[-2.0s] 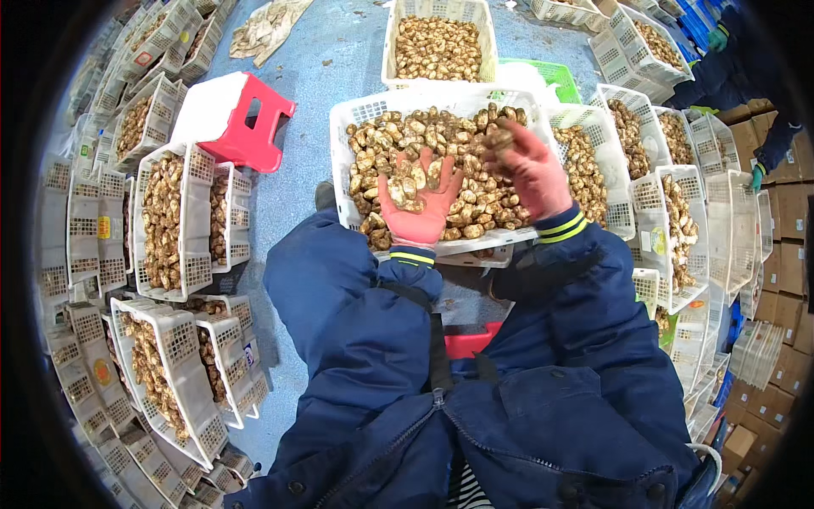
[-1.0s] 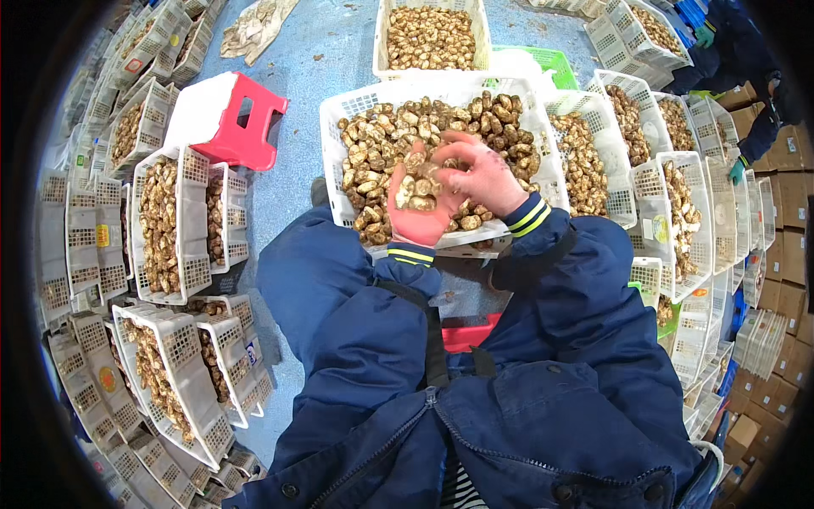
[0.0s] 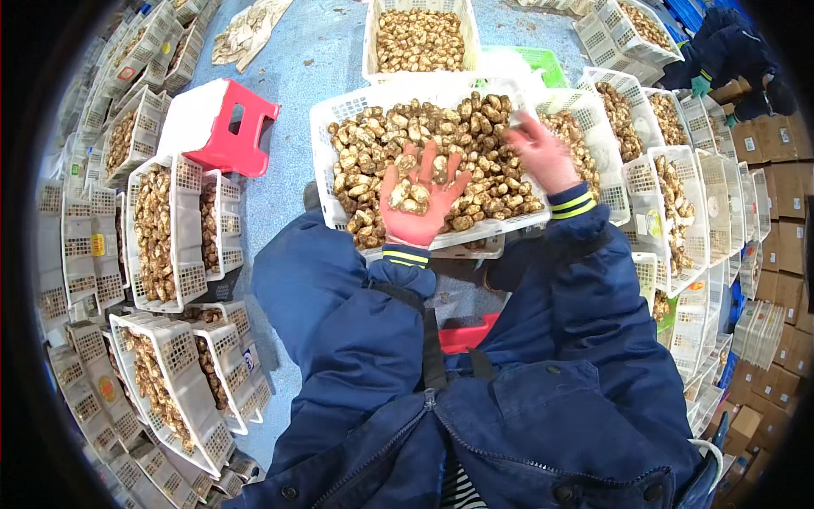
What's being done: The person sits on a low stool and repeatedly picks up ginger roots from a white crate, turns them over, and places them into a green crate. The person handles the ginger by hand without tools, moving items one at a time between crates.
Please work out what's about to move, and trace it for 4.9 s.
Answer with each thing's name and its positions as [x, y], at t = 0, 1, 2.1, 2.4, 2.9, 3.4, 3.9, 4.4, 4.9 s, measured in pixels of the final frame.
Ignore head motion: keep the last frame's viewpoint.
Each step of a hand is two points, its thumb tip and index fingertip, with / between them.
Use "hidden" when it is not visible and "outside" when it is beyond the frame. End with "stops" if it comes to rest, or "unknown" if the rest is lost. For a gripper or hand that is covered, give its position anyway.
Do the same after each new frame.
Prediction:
elongated ginger root: hidden hidden hidden [443, 152] [593, 123] hidden hidden hidden hidden
left hand: [392, 168]/[411, 146] [394, 167]/[405, 147] [371, 172]/[399, 148] [371, 174]/[398, 149] [370, 171]/[396, 155] [391, 179]/[400, 173] [375, 87]/[402, 96] [407, 184]/[414, 209] [417, 169]/[444, 171]
right hand: [503, 134]/[517, 111] [449, 176]/[442, 152] [441, 172]/[435, 148] [459, 151]/[442, 138] [605, 137]/[598, 107] [639, 265]/[641, 255] [464, 131]/[456, 131] [453, 167]/[469, 167] [438, 169]/[432, 157]

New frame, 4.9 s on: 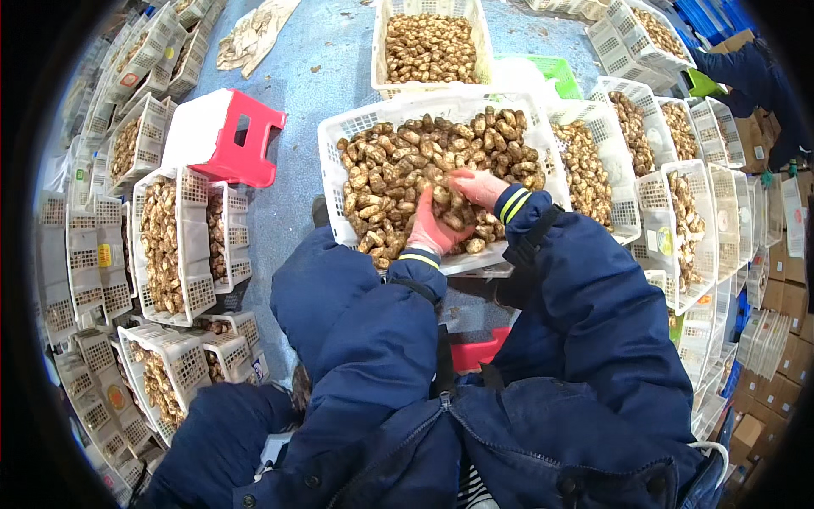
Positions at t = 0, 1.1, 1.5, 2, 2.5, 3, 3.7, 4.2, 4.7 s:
handful of ginger roots: [450, 204] [418, 188] [420, 188] [437, 201] [426, 193] [418, 196] [420, 188] [425, 193] [433, 192]
small bunch of ginger roots: hidden [516, 153] [581, 147] hidden hidden hidden hidden hidden hidden
elongated ginger root: hidden hidden hidden hidden hidden hidden [449, 186] [481, 157] [488, 187]
left hand: [428, 187]/[456, 188] [378, 183]/[408, 154] [381, 182]/[411, 155] [409, 185]/[432, 167] [387, 181]/[418, 153] [381, 186]/[406, 157] [384, 186]/[404, 159] [398, 183]/[422, 158] [401, 182]/[430, 161]
right hand: [451, 188]/[444, 174] [533, 168]/[512, 136] [570, 150]/[597, 128] [460, 188]/[449, 171] [656, 282]/[662, 271] [456, 219]/[442, 191] [570, 163]/[577, 135] [484, 171]/[484, 145] [502, 173]/[476, 168]

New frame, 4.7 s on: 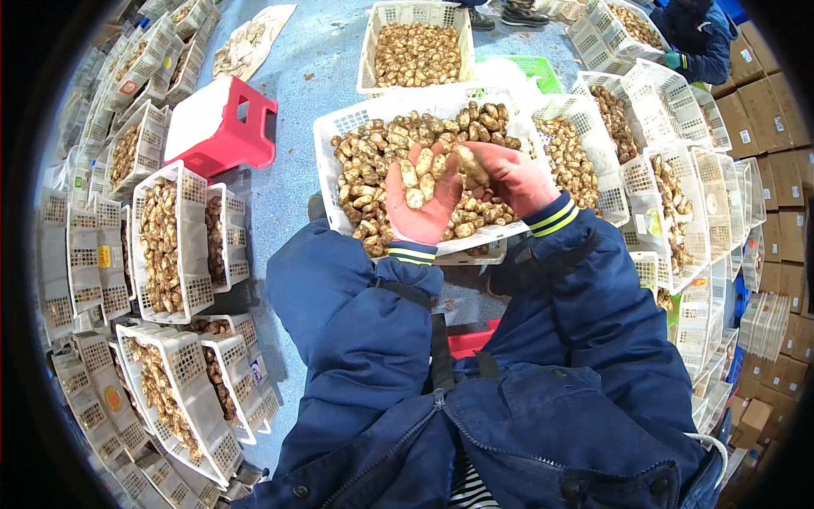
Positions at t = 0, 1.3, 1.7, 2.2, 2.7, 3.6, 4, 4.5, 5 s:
handful of ginger roots: [421, 176] [426, 184] [426, 187] [445, 192] [404, 61] hidden hidden hidden hidden
slender pale ginger root: hidden [463, 172] [479, 165] [489, 163] [495, 158] [625, 176] [644, 202] [652, 286] hidden
left hand: [391, 167]/[417, 147] [407, 174]/[419, 153] [398, 175]/[418, 159] [427, 176]/[451, 162] [365, 66]/[390, 71] [369, 186]/[390, 177] [358, 188]/[377, 179] [353, 185]/[370, 177] [358, 191]/[377, 183]
right hand: [483, 149]/[460, 149] [465, 178]/[455, 166] [469, 167]/[461, 157] [478, 168]/[469, 155] [495, 161]/[477, 148] [643, 173]/[625, 151] [651, 213]/[650, 185] [656, 289]/[658, 273] [660, 218]/[652, 206]

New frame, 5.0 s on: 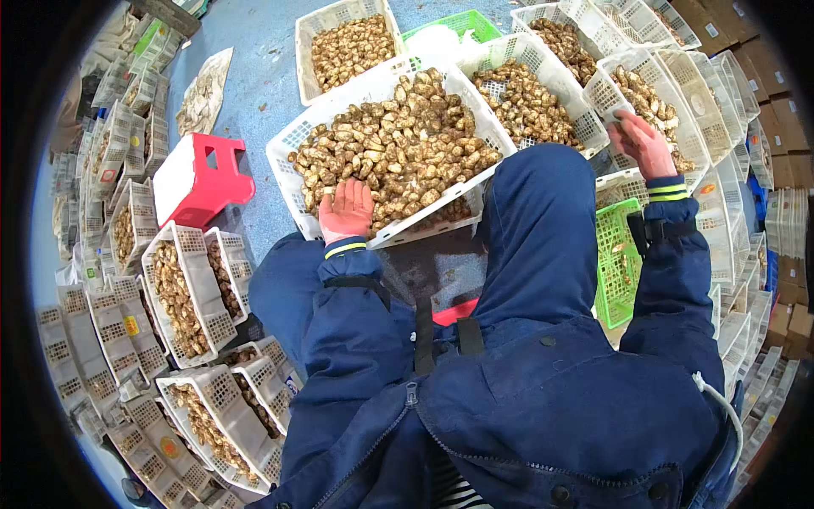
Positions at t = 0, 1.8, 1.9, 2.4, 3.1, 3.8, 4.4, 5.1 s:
left hand: [324, 195]/[340, 182] [331, 208]/[342, 214] [342, 201]/[354, 207] [358, 181]/[384, 188] [318, 180]/[332, 179] [313, 180]/[324, 177] [304, 184]/[315, 179] [306, 186]/[318, 182]
right hand: [629, 126]/[617, 116] [520, 61]/[503, 57] [416, 95]/[407, 96] [373, 144]/[382, 129] [291, 147]/[307, 135] [627, 269]/[625, 268] [638, 272]/[641, 269] [615, 280]/[622, 282]

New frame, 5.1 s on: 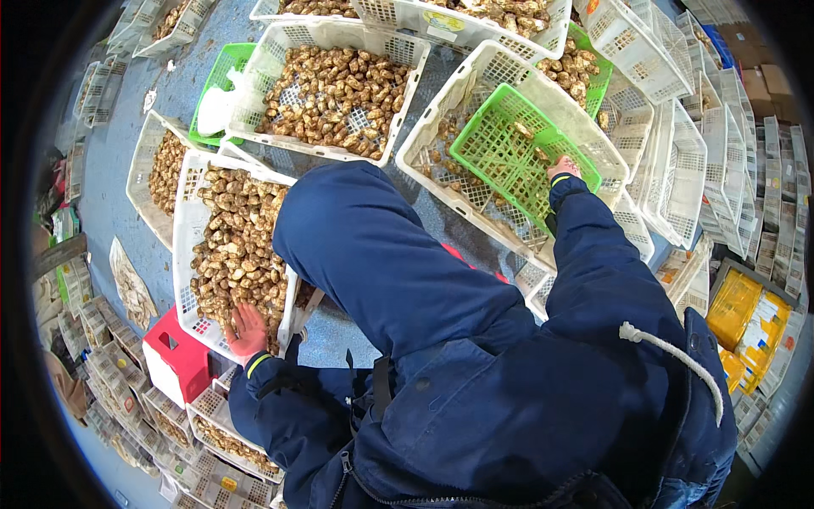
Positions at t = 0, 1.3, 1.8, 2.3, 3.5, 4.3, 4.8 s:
small bunch of ginger roots: hidden [538, 154] hidden hidden [484, 171] [488, 162] hidden
left hand: [225, 324]/[231, 309] [225, 325]/[231, 310] [226, 328]/[231, 312] [226, 327]/[233, 312] [226, 328]/[232, 312] [239, 323]/[249, 309] [255, 303]/[273, 295]
right hand: [551, 167]/[561, 163] [538, 161]/[543, 151] [517, 136]/[523, 128] [523, 128]/[526, 127] [479, 161]/[466, 149] [477, 140]/[467, 135] [223, 219]/[220, 223]

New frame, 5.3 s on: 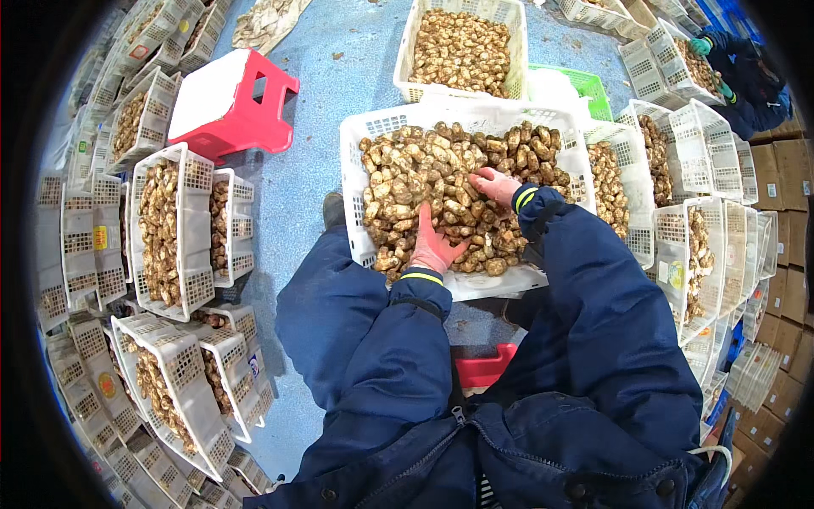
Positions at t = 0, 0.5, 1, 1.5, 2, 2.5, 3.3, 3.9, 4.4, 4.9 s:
handful of ginger roots: hidden [456, 196] [462, 197] [466, 202] [453, 198] [458, 200] [451, 200] [463, 204] [472, 214] [458, 208]
small bunch of ginger roots: hidden hidden hidden [506, 165] [508, 166] [509, 168] [513, 175] [504, 203] [497, 224] [518, 169]
left hand: [421, 201]/[449, 207] [424, 185]/[457, 177] [419, 189]/[459, 167] [428, 187]/[461, 171] [416, 190]/[450, 169] [421, 189]/[452, 171] [412, 188]/[447, 166] [430, 187]/[469, 172] [454, 189]/[491, 186] [423, 186]/[453, 174]
right hand: [468, 179]/[475, 172] [466, 196]/[454, 170] [516, 200]/[511, 181] [520, 181]/[516, 153] [505, 218]/[508, 186] [534, 179]/[524, 156] [542, 177]/[530, 160] [510, 202]/[504, 177] [491, 203]/[487, 181] [535, 177]/[519, 144]

